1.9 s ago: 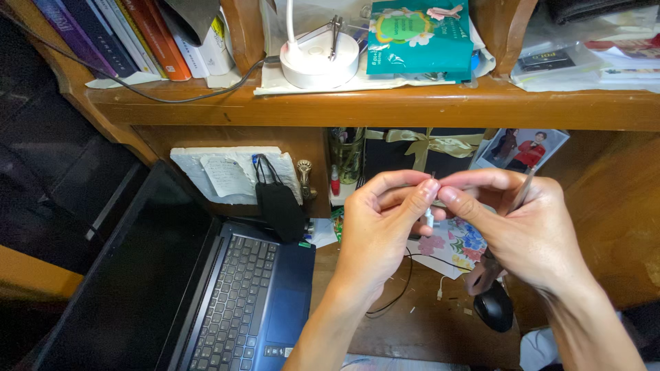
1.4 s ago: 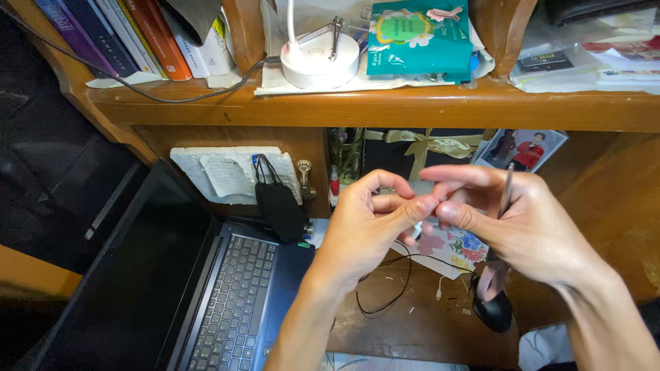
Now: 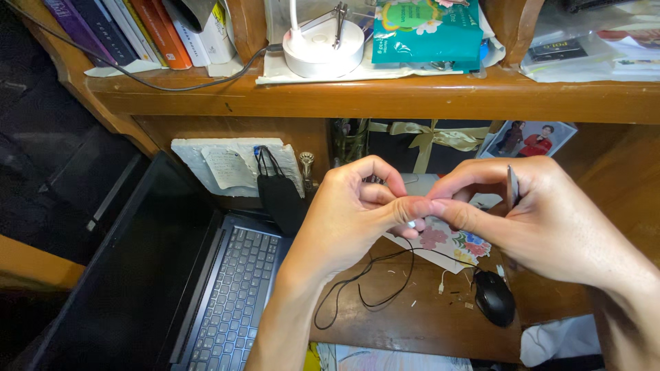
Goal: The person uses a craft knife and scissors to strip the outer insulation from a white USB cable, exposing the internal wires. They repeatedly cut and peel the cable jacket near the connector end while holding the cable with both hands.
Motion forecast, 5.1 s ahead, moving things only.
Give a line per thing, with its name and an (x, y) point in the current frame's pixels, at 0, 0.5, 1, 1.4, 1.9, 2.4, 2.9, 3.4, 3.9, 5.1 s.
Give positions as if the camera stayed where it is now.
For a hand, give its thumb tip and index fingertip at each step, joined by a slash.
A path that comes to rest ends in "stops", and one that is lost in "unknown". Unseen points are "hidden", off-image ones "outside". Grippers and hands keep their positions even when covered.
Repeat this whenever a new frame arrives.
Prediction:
short white USB cable end: (410, 224) (434, 185) (408, 226) (404, 234) (428, 178) (396, 218) (394, 222) (424, 183) (423, 191) (425, 197)
pink-handled scissors: (511, 192) (514, 202) (535, 201) (553, 193) (513, 191) (558, 180) (552, 181) (501, 192) (553, 181) (553, 186)
left hand: (422, 200)/(404, 194) (424, 196)/(432, 182) (424, 202)/(433, 195) (417, 209)/(430, 207) (419, 186)/(418, 172) (411, 193)/(421, 191) (410, 199)/(418, 192) (417, 189)/(415, 180) (416, 203)/(418, 193) (416, 199)/(421, 193)
right hand: (439, 212)/(431, 207) (455, 183)/(449, 183) (459, 210)/(439, 182) (458, 213)/(444, 192) (443, 186)/(442, 174) (465, 207)/(436, 175) (437, 214)/(432, 193) (436, 201)/(440, 182) (441, 205)/(438, 186) (435, 199)/(436, 187)

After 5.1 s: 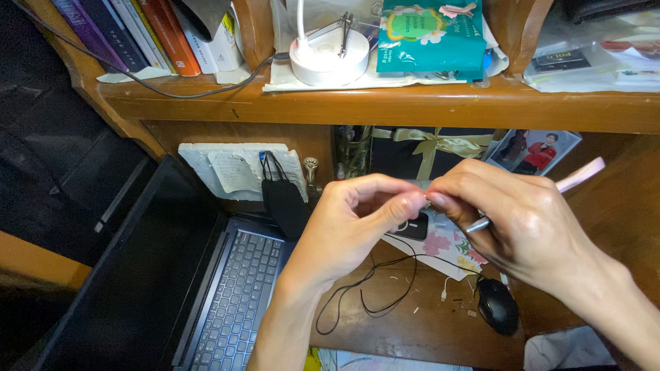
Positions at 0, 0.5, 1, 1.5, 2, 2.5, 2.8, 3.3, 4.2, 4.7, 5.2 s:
short white USB cable end: (425, 200) (427, 192) (431, 176) (486, 148) (500, 163) (502, 180) (483, 169) (443, 160) (432, 195) (374, 277) (368, 308)
pink-handled scissors: (552, 190) (496, 242) (583, 172) (582, 237) outside outside outside outside (515, 213) (480, 309) (414, 309)
left hand: (417, 202)/(422, 196) (411, 193)/(416, 185) (423, 185)/(425, 176) (465, 153)/(489, 144) (545, 172)/(543, 157) (549, 190)/(550, 176) (522, 183)/(523, 162) (484, 170)/(486, 157) (430, 203)/(429, 185) (373, 279)/(377, 278) (358, 321)/(360, 320)
right hand: (436, 202)/(436, 190) (441, 185)/(439, 209) (452, 187)/(446, 172) (497, 144)/(490, 170) (567, 189)/(564, 142) (572, 174)/(565, 176) (563, 188)/(556, 157) (547, 166)/(552, 137) (444, 187)/(443, 202) (413, 254)/(420, 261) (421, 316)/(425, 312)

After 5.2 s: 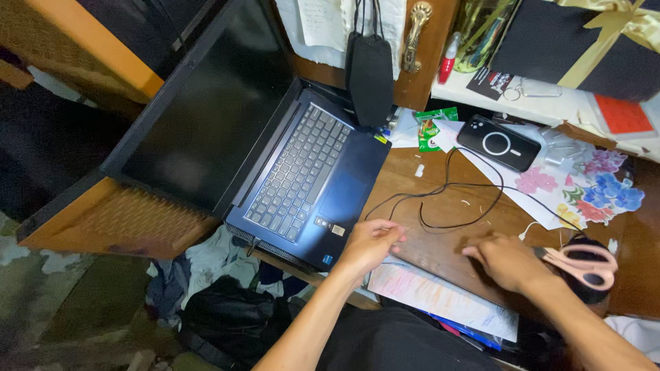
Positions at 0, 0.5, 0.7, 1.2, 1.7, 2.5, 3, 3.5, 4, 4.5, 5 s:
short white USB cable end: (418, 221) (400, 247) (398, 246) (396, 243) (454, 212) (493, 219) (478, 221) (482, 211) (485, 201) hidden hidden
thin black mouse cable: (445, 190) (445, 190) (445, 190) (446, 189) (476, 183) (460, 177) (468, 172) (474, 168) stops
left hand: (400, 231)/(402, 232) (411, 230)/(412, 229) (409, 229)/(409, 228) (406, 222)/(406, 220) (460, 189)/(469, 187) (503, 194)/(511, 195) (508, 196)/(507, 196) (510, 204)/(507, 196) (516, 207)/(515, 199) (511, 206)/(513, 200) (514, 198)/(520, 197)
right hand: (467, 253)/(472, 252) (450, 257)/(448, 238) (439, 216)/(455, 213) (437, 221)/(440, 221) (484, 202)/(476, 198) (512, 215)/(522, 195) (523, 206)/(518, 195) (527, 212)/(519, 205) (533, 206)/(519, 203) (530, 209)/(522, 202) (532, 210)/(524, 199)

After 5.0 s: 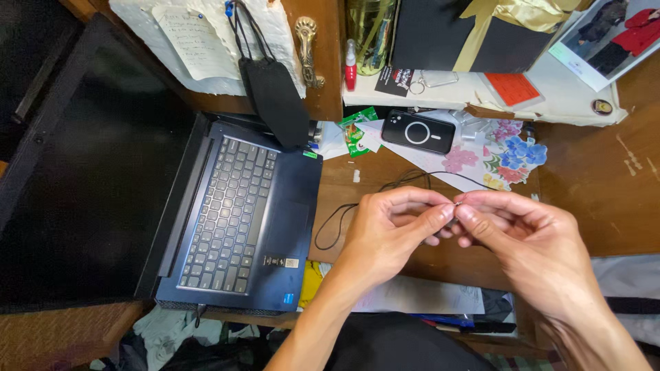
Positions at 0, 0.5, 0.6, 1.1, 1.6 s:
short white USB cable end: hidden hidden hidden (451, 218) (439, 211)
thin black mouse cable: (405, 177) (403, 180) (405, 180) (425, 179) (430, 178)
left hand: (447, 210)/(452, 203) (451, 213)/(459, 208) (455, 215)/(461, 207) (464, 226)/(459, 213) (462, 213)/(457, 200)
right hand: (467, 214)/(457, 201) (477, 215)/(465, 205) (482, 215)/(469, 204) (487, 212)/(476, 202) (479, 207)/(466, 199)

